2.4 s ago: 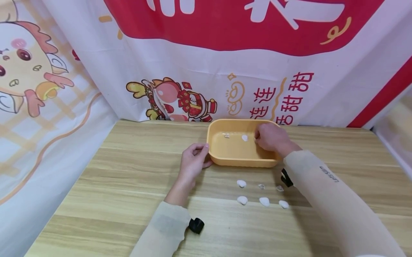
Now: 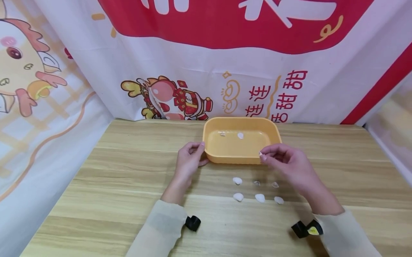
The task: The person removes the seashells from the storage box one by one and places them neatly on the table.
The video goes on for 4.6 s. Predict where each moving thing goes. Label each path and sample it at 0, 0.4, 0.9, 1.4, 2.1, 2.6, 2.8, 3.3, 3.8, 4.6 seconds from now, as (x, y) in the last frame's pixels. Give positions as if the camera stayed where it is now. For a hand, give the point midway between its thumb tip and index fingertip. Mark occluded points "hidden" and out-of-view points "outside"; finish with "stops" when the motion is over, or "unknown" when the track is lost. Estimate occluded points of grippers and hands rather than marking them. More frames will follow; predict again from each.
small white and brown seashell: (261, 154) (253, 177) (246, 197) (239, 212) (239, 216) stops
right hand: (257, 155) (251, 179) (243, 198) (236, 212) (236, 217) (236, 218) (236, 218) (237, 212) (244, 194) (239, 132)

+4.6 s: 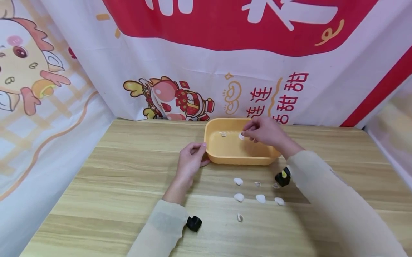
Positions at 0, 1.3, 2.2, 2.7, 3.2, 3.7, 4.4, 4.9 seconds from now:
white oval seashell: (241, 136) (241, 138) (242, 134) (246, 128) (254, 140) (254, 175) (262, 213) (263, 217)
right hand: (240, 133) (238, 137) (239, 132) (245, 126) (254, 138) (253, 173) (259, 210) (259, 215)

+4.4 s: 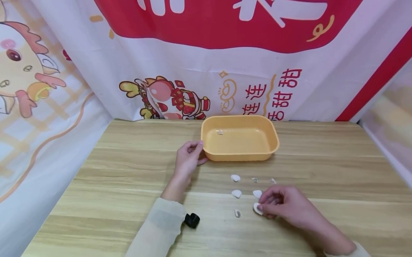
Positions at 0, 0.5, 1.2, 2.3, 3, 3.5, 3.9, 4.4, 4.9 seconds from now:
right hand: (255, 206) (256, 210) (257, 210) (293, 171) (296, 169) (287, 151) (265, 139) (239, 127) (222, 125)

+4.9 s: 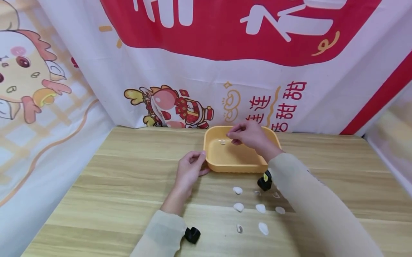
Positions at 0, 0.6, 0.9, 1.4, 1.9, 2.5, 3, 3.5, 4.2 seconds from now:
small cream seashell: (223, 143) (223, 143) (222, 143) (222, 144) (222, 145) (219, 139) (220, 127) (232, 131) (261, 178)
right hand: (225, 135) (222, 139) (219, 143) (219, 144) (218, 144) (216, 139) (218, 128) (229, 131) (259, 179)

